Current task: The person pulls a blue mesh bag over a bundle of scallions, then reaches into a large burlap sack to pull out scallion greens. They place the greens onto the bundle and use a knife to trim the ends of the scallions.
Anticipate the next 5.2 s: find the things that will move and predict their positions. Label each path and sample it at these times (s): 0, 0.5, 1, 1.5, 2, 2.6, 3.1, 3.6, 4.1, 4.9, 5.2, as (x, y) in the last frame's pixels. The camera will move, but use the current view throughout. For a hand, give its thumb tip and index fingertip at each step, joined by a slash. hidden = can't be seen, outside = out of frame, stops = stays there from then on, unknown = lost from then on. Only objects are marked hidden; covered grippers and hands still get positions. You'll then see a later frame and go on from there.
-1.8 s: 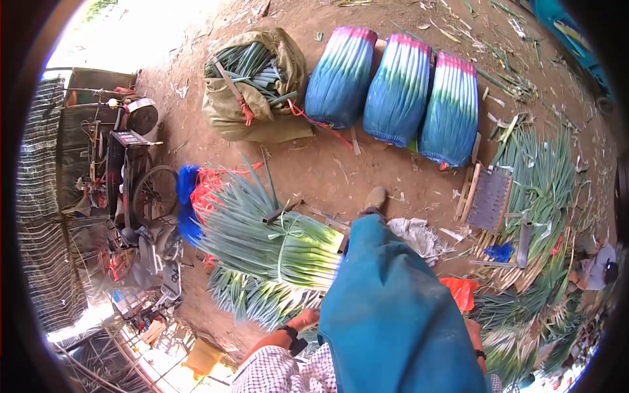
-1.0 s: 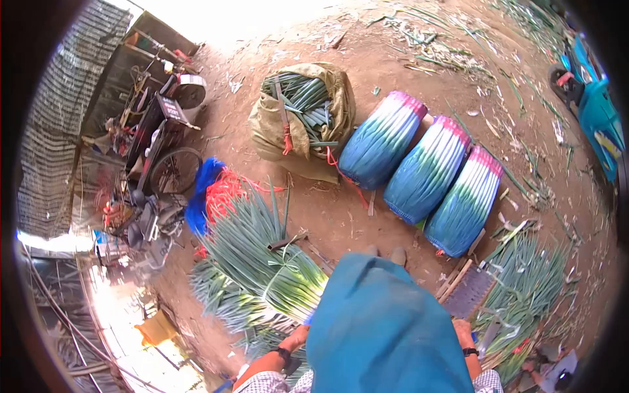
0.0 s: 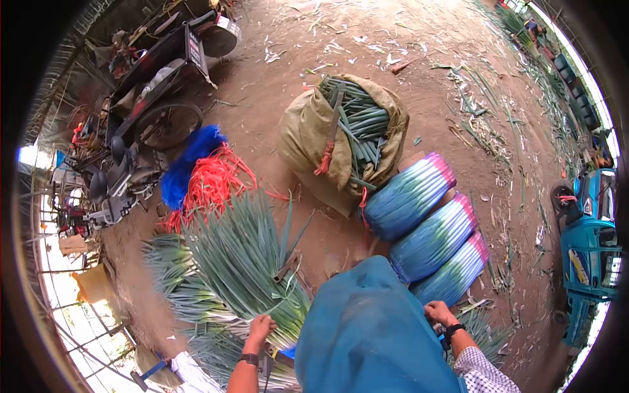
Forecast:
long knife with red-wrapped handle: (333, 128) (333, 128) (333, 128) (333, 128) (333, 128) (335, 117) (349, 127) (390, 181) (401, 137) (378, 128) (374, 178)
large burlap sack: (344, 140) (344, 140) (344, 140) (344, 140) (344, 140) (344, 140) (347, 142) (346, 137) (344, 131) (335, 130) (339, 130)
left hand: (269, 316)/(272, 317) (290, 331)/(290, 331) (214, 242)/(218, 246) (210, 197)/(211, 200) (207, 127)/(205, 131) (298, 130)/(311, 129) (305, 136)/(320, 134) (316, 132)/(325, 133) (288, 135)/(290, 136) (267, 129)/(268, 125) (267, 131)/(270, 128)
right hand: (424, 308)/(425, 310) (424, 232)/(422, 236) (365, 224)/(365, 230) (358, 244)/(358, 247) (310, 173)/(314, 176) (327, 150)/(333, 149) (333, 161)/(339, 165) (363, 180)/(364, 187) (379, 147)/(381, 153) (341, 135)/(343, 143) (332, 182)/(331, 188)

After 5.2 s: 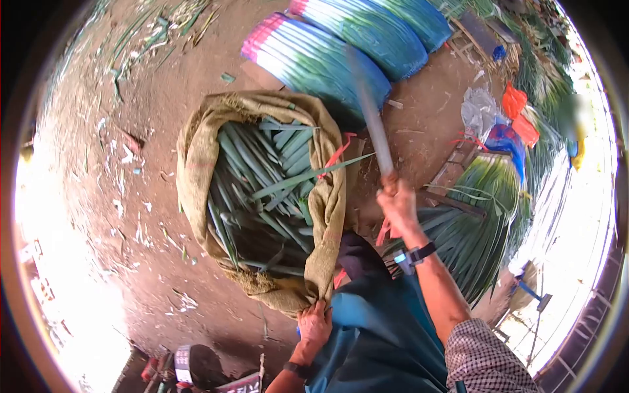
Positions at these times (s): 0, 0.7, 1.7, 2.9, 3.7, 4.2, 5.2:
long knife with red-wrapped handle: (374, 123) (394, 204) hidden hidden (491, 261) stops
large burlap sack: (265, 196) (284, 188) (274, 191) (228, 211) (249, 208) (271, 186) (242, 209)
pile of cut scallion greens: (263, 187) (254, 186) (254, 187) (268, 177) (228, 209) hidden hidden
left hand: (332, 310)/(323, 308) (327, 305)/(318, 299) (331, 304)/(324, 301) (193, 280)/(193, 270) (197, 272)/(184, 260) (295, 209)/(294, 205) (311, 277)/(309, 267)
right hand: (383, 191)/(390, 189) (407, 265)/(412, 263) (385, 209)/(385, 214) (312, 218)/(318, 213) (278, 292)/(280, 292) (326, 257)/(325, 257) (364, 251)/(360, 255)

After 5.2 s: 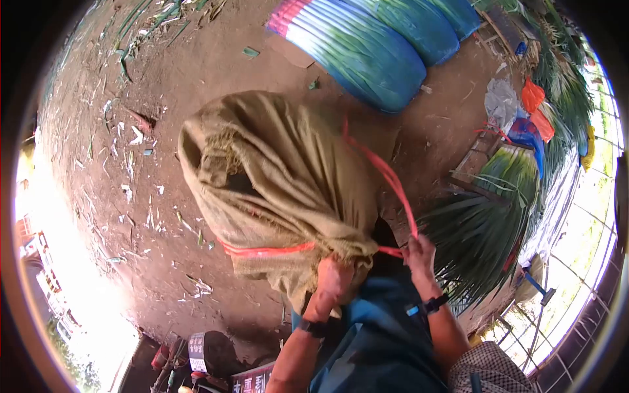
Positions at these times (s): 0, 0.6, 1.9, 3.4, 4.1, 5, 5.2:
large burlap sack: (280, 192) (291, 193) (394, 224) (348, 143) (327, 151) (333, 158) (330, 158)
pile of cut scallion greens: hidden (303, 192) hidden (342, 140) (322, 165) (332, 159) (340, 175)
left hand: (361, 264)/(357, 254) (218, 277)/(208, 276) (280, 340)/(275, 333) (326, 156)/(328, 144) (293, 170)/(291, 162) (334, 224)/(328, 209) (331, 228)/(326, 219)
right hand: (411, 237)/(406, 241) (389, 127)/(388, 121) (457, 289)/(454, 274) (350, 219)/(348, 205) (398, 171)/(395, 172) (331, 125)/(330, 116) (341, 112)/(342, 107)

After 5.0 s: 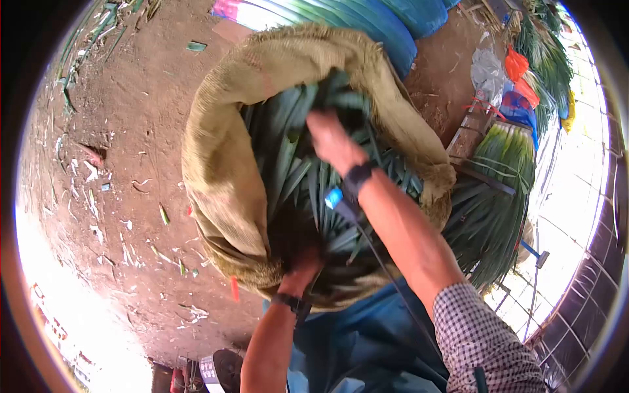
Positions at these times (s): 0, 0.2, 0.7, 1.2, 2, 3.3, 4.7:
long knife with red-wrapped handle: (519, 236) (519, 236) (519, 236) (519, 236) (519, 236) (519, 236) (521, 196)
large burlap sack: (314, 167) (310, 167) (354, 155) (305, 163) (424, 214) (384, 214) (452, 202)
pile of cut scallion greens: (314, 172) (328, 190) (342, 161) (329, 177) (412, 207) (391, 206) (397, 197)
left hand: (328, 248)/(317, 231) (325, 253)/(316, 242) (371, 245)/(371, 230) (226, 216)/(222, 206) (407, 303)/(407, 289) (371, 322)/(365, 312) (500, 240)/(505, 224)
right hand: (308, 129)/(305, 117) (319, 108)/(318, 101) (369, 166)/(363, 149) (371, 165)/(373, 155) (427, 311)/(423, 312) (376, 366)/(373, 362) (517, 251)/(522, 246)

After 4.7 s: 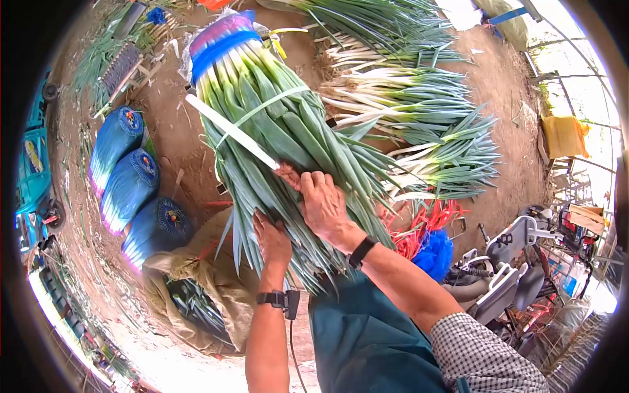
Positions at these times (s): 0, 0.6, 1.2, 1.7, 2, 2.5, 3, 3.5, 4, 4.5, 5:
long knife with red-wrapped handle: (246, 140) (251, 154) (253, 116) (262, 112) stops
left hand: (278, 222)/(255, 210) (277, 224)/(253, 213) (296, 186)/(245, 191) (295, 184)/(249, 189) (295, 184)/(246, 190) (327, 176)/(265, 186) (321, 178)/(265, 185) (316, 181)/(264, 187) (321, 177)/(265, 186) stops
right hand: (309, 198)/(307, 183) (319, 216)/(314, 196) (323, 82)/(315, 75) (346, 130)/(346, 144) (314, 174)/(342, 151) (321, 195)/(334, 173) (377, 117)/(379, 118) (344, 163)/(338, 165) (339, 179)/(333, 170) (336, 183)/(333, 171) (404, 174)/(401, 178)

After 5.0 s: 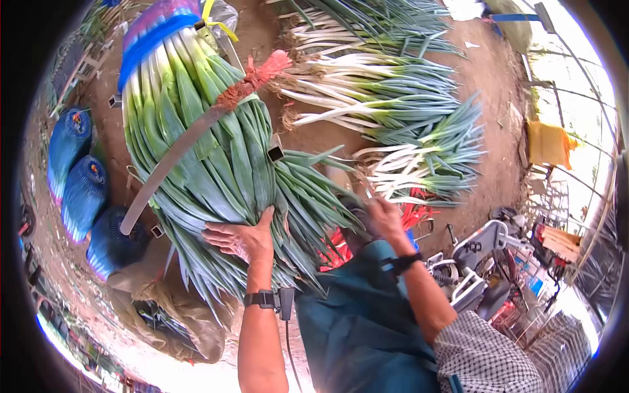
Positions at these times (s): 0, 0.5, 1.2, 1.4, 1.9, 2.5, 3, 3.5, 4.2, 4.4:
left hand: (268, 207)/(202, 226) (268, 213)/(204, 229) (273, 213)/(203, 226) (273, 214)/(204, 226) (281, 221)/(220, 229) (270, 223)/(219, 226) (262, 239)/(234, 234) (266, 246)/(250, 237) (179, 213)/(189, 214) (188, 230)/(206, 227)
right hand: (370, 202)/(366, 204) (294, 159)/(296, 146) (280, 197)/(291, 177) (282, 193)/(290, 178) (291, 240)/(296, 229) (248, 196)/(245, 191) (195, 274)/(173, 268) (235, 257)/(206, 254) (231, 255)/(210, 248) (230, 255)/(213, 246)

